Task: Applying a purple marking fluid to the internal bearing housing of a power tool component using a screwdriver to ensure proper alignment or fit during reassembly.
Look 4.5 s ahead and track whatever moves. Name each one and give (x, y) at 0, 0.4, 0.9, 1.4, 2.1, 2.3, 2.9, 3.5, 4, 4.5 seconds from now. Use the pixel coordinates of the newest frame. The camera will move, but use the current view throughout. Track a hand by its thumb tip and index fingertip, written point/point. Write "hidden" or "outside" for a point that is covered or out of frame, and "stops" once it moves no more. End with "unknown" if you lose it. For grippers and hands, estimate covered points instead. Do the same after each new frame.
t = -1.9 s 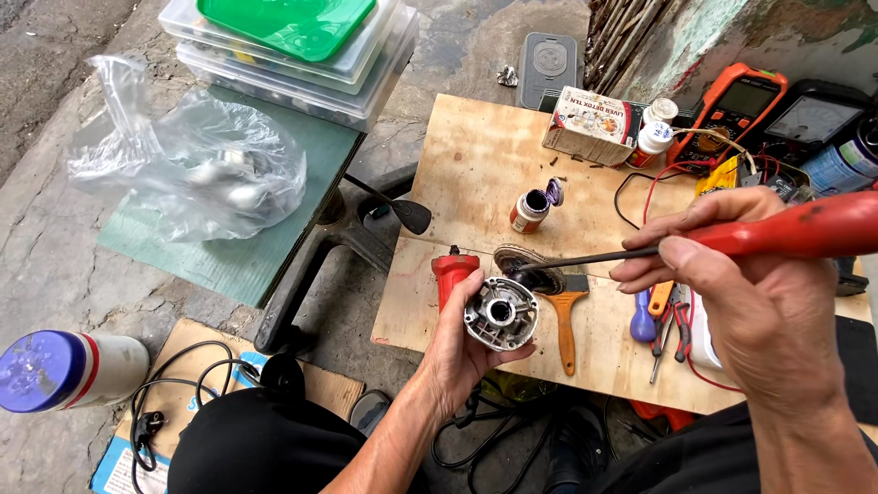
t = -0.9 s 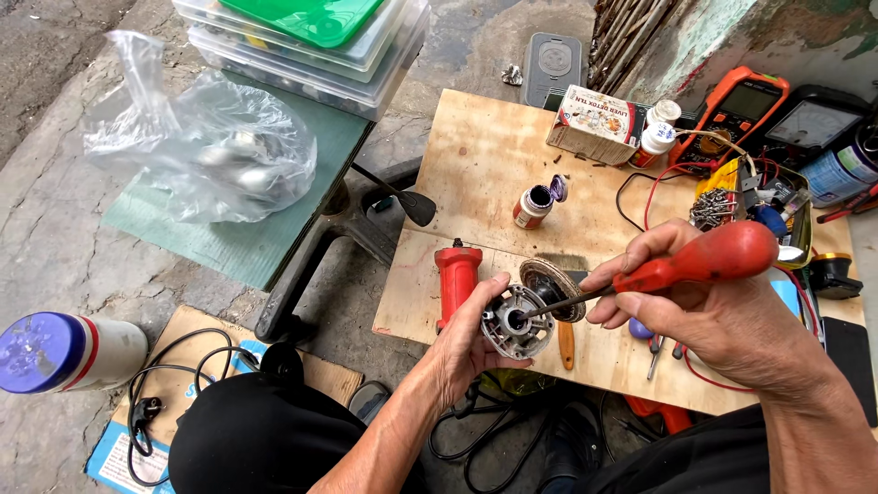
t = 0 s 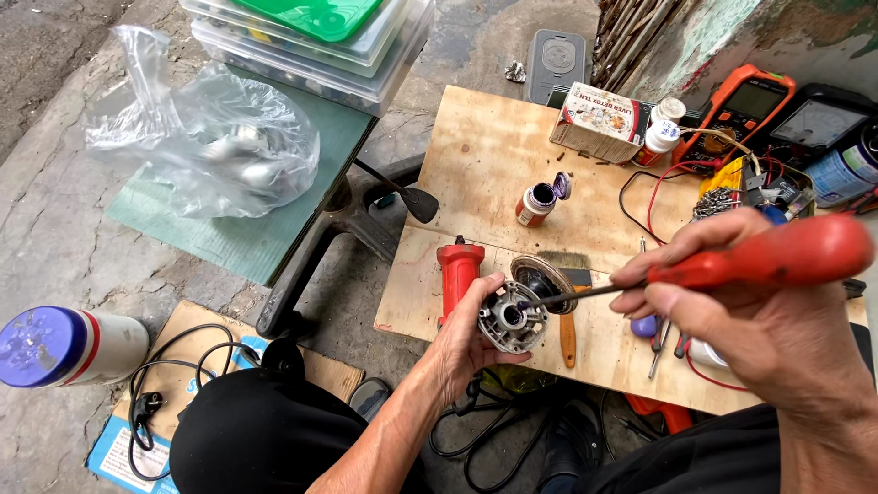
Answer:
red-handled screwdriver: (713, 268) (757, 218) (647, 179) (576, 176) (603, 164) (590, 166) (594, 167) (613, 161) (669, 159) (786, 196)
metal grinder gear housing with disc: (514, 313) (510, 307) (467, 282) (474, 282) (480, 282) (489, 243) (505, 203) (513, 189) (501, 190) (506, 239)
left hand: (499, 276)/(520, 296) (492, 276)/(519, 289) (435, 267)/(469, 259) (442, 262)/(465, 258) (449, 262)/(471, 262) (457, 231)/(486, 232) (482, 186)/(487, 198) (493, 166)/(490, 184) (478, 177)/(474, 180) (480, 207)/(502, 222)
right hand: (653, 294)/(676, 257) (748, 200)/(775, 191) (613, 177)/(631, 169) (552, 177)/(561, 173) (575, 160)/(580, 168) (562, 160)/(564, 168) (569, 164)/(577, 166) (581, 155)/(587, 160) (637, 149)/(641, 153) (752, 186)/(746, 177)

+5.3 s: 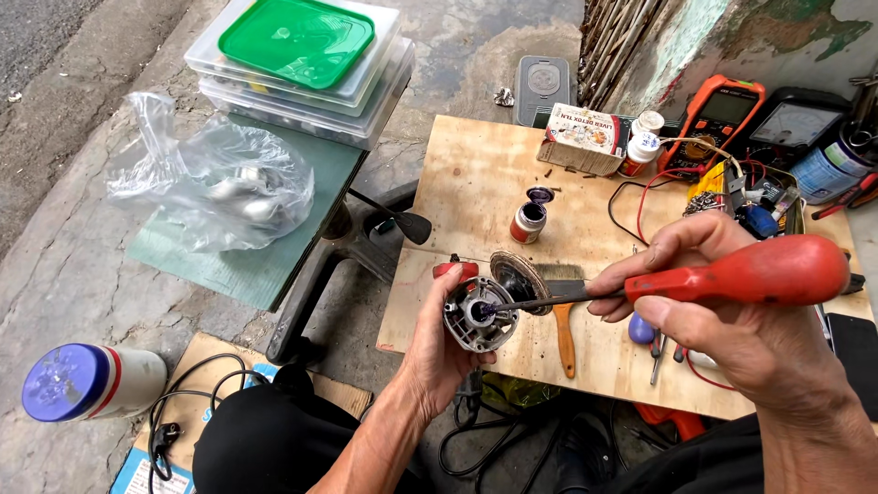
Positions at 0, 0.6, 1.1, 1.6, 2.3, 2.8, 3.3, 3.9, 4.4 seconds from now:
red-handled screwdriver: (672, 285) (641, 286) (645, 292) (686, 244) (653, 245) (625, 237) (653, 239) (646, 252) (627, 293)
metal grinder gear housing with disc: (484, 309) (498, 318) (497, 321) (501, 322) (503, 315) (509, 314) (503, 315) (503, 317) (492, 316)
left hand: (457, 269)/(480, 277) (479, 277)/(499, 305) (478, 284)/(496, 308) (479, 293)/(495, 304) (480, 298)/(492, 298) (492, 302)/(491, 279) (481, 299)/(500, 280) (478, 297)/(483, 300) (466, 287)/(491, 300)
right hand: (644, 308)/(656, 268) (608, 307)/(615, 277) (616, 309)/(626, 282) (647, 246)/(670, 234) (605, 234)/(639, 240) (568, 227)/(586, 257) (607, 224)/(630, 238) (600, 250)/(626, 244) (584, 311)/(608, 279)

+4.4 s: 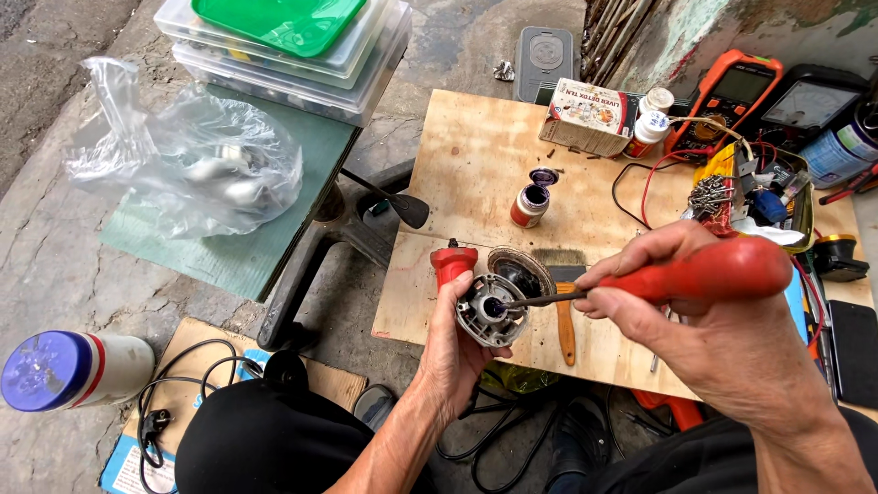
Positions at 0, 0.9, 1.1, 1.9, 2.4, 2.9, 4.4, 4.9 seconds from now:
red-handled screwdriver: (645, 285) (652, 360) (669, 338) (741, 240) (765, 216) (825, 229) (593, 241) (629, 290)
metal grinder gear housing with disc: (494, 305) (500, 314) (494, 310) (498, 316) (522, 314) (530, 309) hidden (524, 302)
black smartphone: (855, 353) (855, 353) (855, 353) (855, 353) (855, 353) (855, 353) (855, 353) (867, 338)
left hand: (467, 274)/(492, 287) (479, 282)/(493, 298) (471, 279)/(488, 296) (470, 290)/(492, 296) (507, 293)/(515, 299) (530, 275)/(532, 304) (599, 199)/(617, 202) (674, 232)/(665, 238)
right hand: (597, 304)/(624, 269) (623, 381)/(617, 374) (628, 356)/(631, 344) (765, 219)/(780, 207) (773, 194)/(774, 203) (840, 206)/(837, 216) (755, 301)/(747, 231) (836, 334)/outside

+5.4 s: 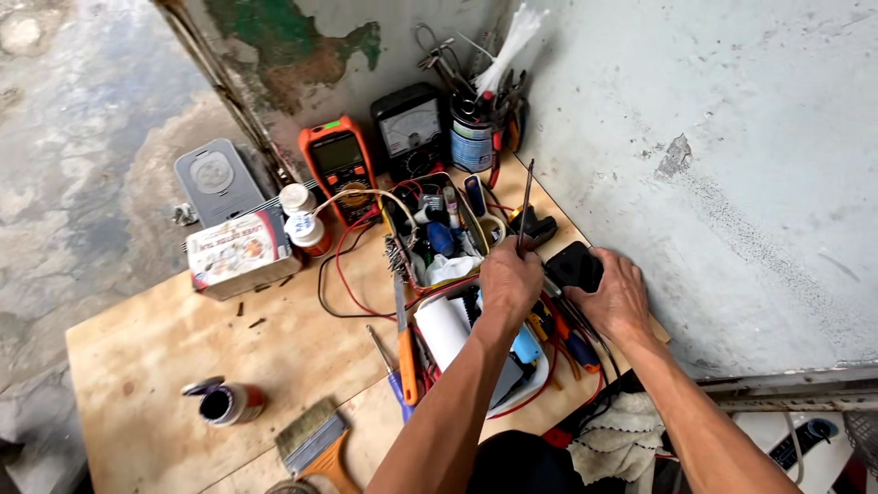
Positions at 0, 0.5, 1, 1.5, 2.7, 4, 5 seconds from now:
red-handled screwdriver: (520, 244) (516, 231) (498, 240) (262, 440) (206, 488) (276, 296) (272, 317)
metal grinder gear housing with disc: (292, 489) (292, 489) (292, 489) (292, 489) (292, 489) (292, 489) outside
black and gold headlamp: (532, 226) (538, 224) (535, 228) (517, 260) (427, 347) (407, 364) (347, 472)
left hand: (531, 253)/(532, 244) (532, 244)/(529, 229) (509, 246)/(508, 228) (260, 484)/(279, 441) outside/(195, 480) (267, 288)/(239, 276) outside
right hand: (566, 289)/(594, 248) (531, 226)/(539, 208) (516, 242)/(537, 228) (545, 264)/(488, 254) (434, 319)/(401, 317) (414, 309)/(388, 327) outside/(317, 464)

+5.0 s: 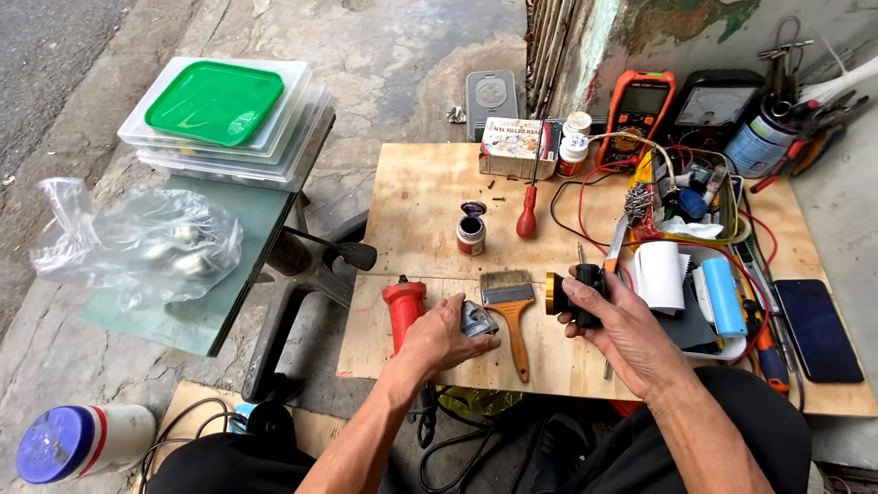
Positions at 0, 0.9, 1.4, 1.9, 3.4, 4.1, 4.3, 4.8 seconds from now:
metal grinder gear housing with disc: (476, 321) (425, 322) (420, 319) (421, 319) (421, 322) (430, 325) stops
black and gold headlamp: (578, 295) (521, 306) (447, 350) (395, 376) (400, 370) (406, 372) (406, 373) (402, 381)
left hand: (500, 346)/(462, 298) (382, 315)/(403, 310) (364, 319)/(386, 310) (362, 323)/(381, 312) (342, 314)/(399, 309) (356, 311)/(401, 301) stops
right hand: (564, 284)/(568, 273) (508, 334)/(531, 261) (428, 385)/(451, 290) (383, 394)/(386, 308) (388, 388)/(399, 302) (396, 393)/(402, 307) (397, 392)/(400, 305) (393, 398)/(397, 314)

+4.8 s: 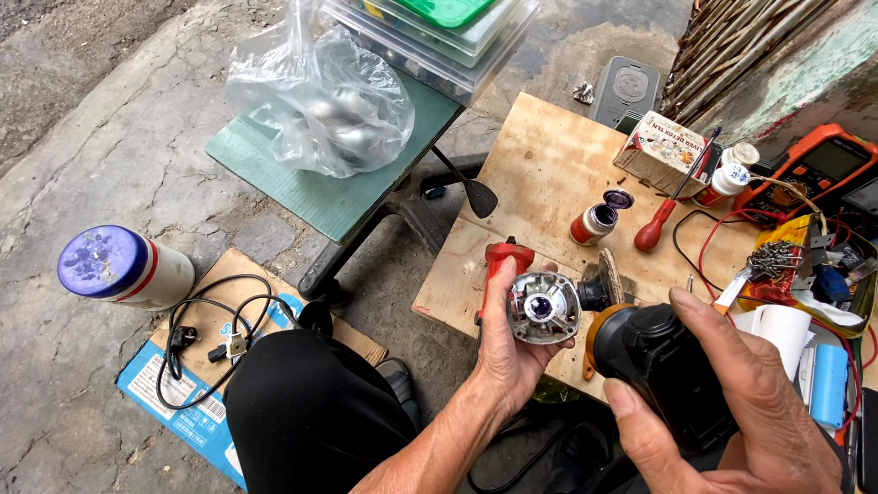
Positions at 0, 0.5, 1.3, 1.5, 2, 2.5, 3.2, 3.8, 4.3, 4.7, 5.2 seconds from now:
metal grinder gear housing with disc: (546, 306) (539, 302) (554, 296) (557, 295) (559, 285) (567, 203) (544, 180) (561, 187) (534, 195) (535, 190) (554, 196)
black and gold headlamp: (658, 368) (652, 368) (660, 362) (686, 353) outside (864, 334) (750, 225) (741, 218) outside outside outside
left hand: (509, 261)/(556, 269) (502, 263)/(558, 283) (521, 263)/(549, 274) (522, 261)/(557, 276) (519, 254)/(534, 263) (540, 147)/(565, 183) (519, 132)/(550, 164) (543, 134)/(569, 164) (519, 142)/(543, 176) (522, 138)/(541, 170) (541, 141)/(564, 176)
right hand: (622, 378)/(689, 297) (614, 373)/(677, 299) (618, 362)/(681, 286) (646, 362)/(719, 283) outside (874, 320)/outside (730, 242)/(760, 222) (730, 233)/(750, 210) outside outside (748, 356)/(781, 371)

